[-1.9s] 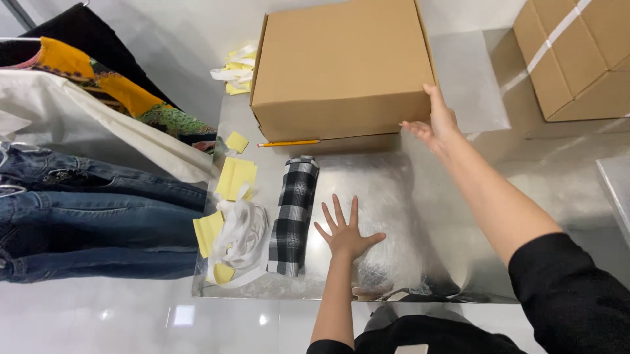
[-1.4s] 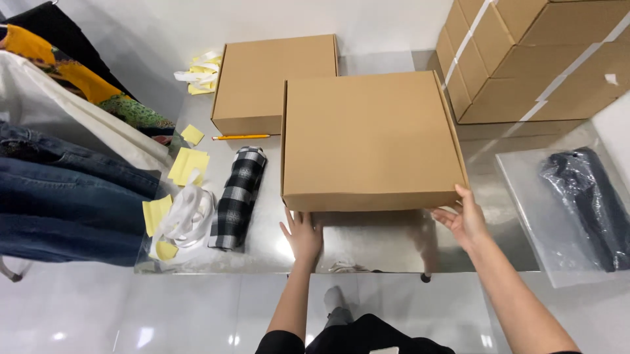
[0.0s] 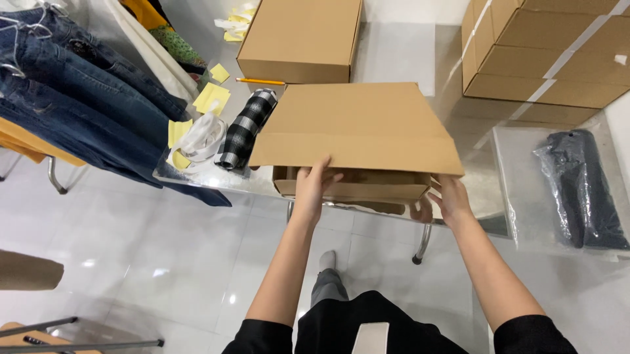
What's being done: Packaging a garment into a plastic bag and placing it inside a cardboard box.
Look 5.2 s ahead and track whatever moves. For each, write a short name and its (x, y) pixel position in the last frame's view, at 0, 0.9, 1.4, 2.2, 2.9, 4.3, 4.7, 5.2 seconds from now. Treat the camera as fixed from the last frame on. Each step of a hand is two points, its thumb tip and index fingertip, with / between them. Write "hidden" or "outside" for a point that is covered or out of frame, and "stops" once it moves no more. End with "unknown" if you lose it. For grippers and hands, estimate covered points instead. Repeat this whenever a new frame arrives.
brown cardboard mailer box: (356, 143) (343, 84) (348, 80) (357, 80) (357, 80) (352, 97) (353, 90) (351, 86)
dark rolled garment in clear plastic bag: (566, 189) (566, 189) (566, 189) (549, 191) (560, 188) (349, 127) (342, 126) (341, 119)
left hand: (331, 154)/(329, 154) (340, 88)/(333, 70) (353, 104)/(350, 85) (486, 135)/(489, 127) (514, 152)/(510, 150) (277, 134)/(277, 126) (275, 122)/(276, 115) (274, 119)/(277, 114)
right hand: (440, 161)/(435, 164) (415, 151)/(416, 132) (417, 147)/(418, 131) (586, 171)/(611, 188) (573, 168)/(600, 179) (342, 125)/(340, 114) (334, 119)/(329, 107) (395, 46)/(396, 35)

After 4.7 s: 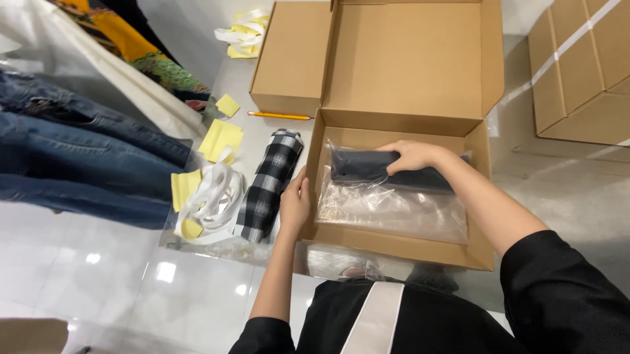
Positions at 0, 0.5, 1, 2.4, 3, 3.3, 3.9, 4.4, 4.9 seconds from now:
brown cardboard mailer box: (402, 133) (401, 129) (401, 128) (407, 200) (415, 227) (412, 221) (412, 216) (409, 210) (413, 195)
left hand: (306, 179)/(305, 166) (306, 178)/(307, 166) (305, 174)/(306, 163) (284, 227)/(290, 208) (314, 298)/(304, 271) (325, 296)/(304, 266) (309, 290)/(308, 268) (309, 239)/(305, 223) (283, 202)/(298, 189)
right hand: (383, 179)/(373, 156) (462, 80)/(465, 66) (482, 90)/(493, 75) (515, 278)/(513, 264) (529, 341)/(516, 307) (525, 329)/(521, 297) (513, 338)/(514, 300) (517, 266)/(512, 251) (588, 223)/(538, 215)

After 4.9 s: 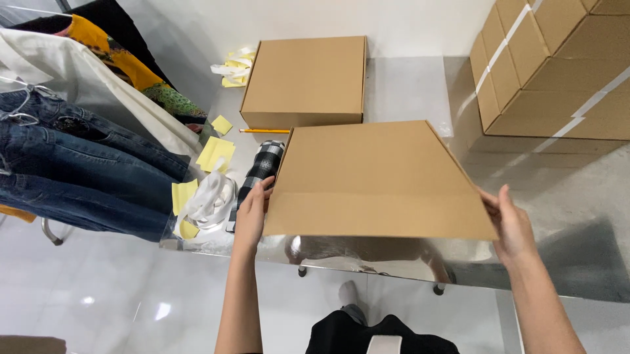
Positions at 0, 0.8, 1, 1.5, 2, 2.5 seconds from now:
brown cardboard mailer box: (369, 179) (360, 97) (363, 89) (364, 89) (372, 117) (374, 184)
left hand: (258, 183)/(273, 179) (239, 87)/(263, 72) (239, 86)/(264, 65) (242, 88)/(266, 71) (268, 135)/(265, 116) (293, 224)/(287, 213)
right hand: (505, 187)/(473, 189) (514, 81)/(476, 61) (514, 69)/(474, 53) (509, 69)/(467, 59) (477, 119)/(490, 97) (470, 210)/(468, 194)

